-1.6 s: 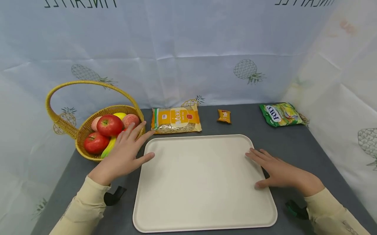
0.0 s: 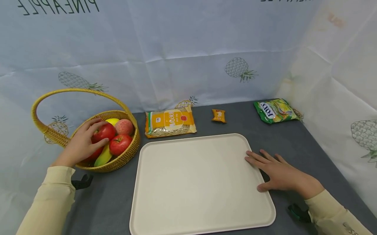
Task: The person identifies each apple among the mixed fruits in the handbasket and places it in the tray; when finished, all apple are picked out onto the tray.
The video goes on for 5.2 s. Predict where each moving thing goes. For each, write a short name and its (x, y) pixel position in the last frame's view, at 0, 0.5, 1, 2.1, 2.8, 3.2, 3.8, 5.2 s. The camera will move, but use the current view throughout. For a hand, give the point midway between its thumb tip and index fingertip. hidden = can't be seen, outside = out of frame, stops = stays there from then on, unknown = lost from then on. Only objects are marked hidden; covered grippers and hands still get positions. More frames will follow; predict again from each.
red apple: (103, 133) (103, 133) (102, 132) (150, 172) (155, 179) stops
left hand: (104, 132) (105, 132) (104, 133) (155, 178) (161, 186) (161, 186) (158, 183) (122, 144)

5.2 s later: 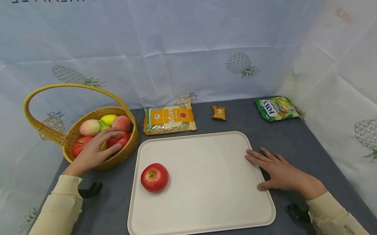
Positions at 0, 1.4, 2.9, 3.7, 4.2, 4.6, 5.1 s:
red apple: (118, 141) (119, 141) (172, 147) (195, 165) (198, 171) stops
left hand: (120, 142) (122, 145) (175, 156) (201, 174) (204, 180) stops

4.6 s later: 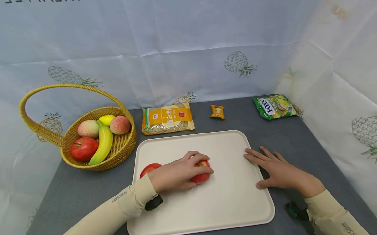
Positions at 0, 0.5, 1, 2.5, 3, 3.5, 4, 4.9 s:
red apple: (84, 149) (84, 149) (84, 149) (86, 148) (86, 148) (87, 149) (87, 148) (98, 132)
left hand: (205, 181) (204, 180) (196, 173) (91, 147) (91, 146) (90, 145) (91, 145) (102, 135)

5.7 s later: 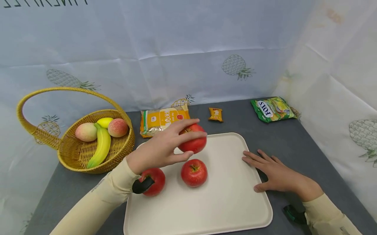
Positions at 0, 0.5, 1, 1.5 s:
red apple: (191, 138) (221, 154) (232, 167) (236, 168)
left hand: (198, 146) (229, 162) (240, 177) (244, 178)

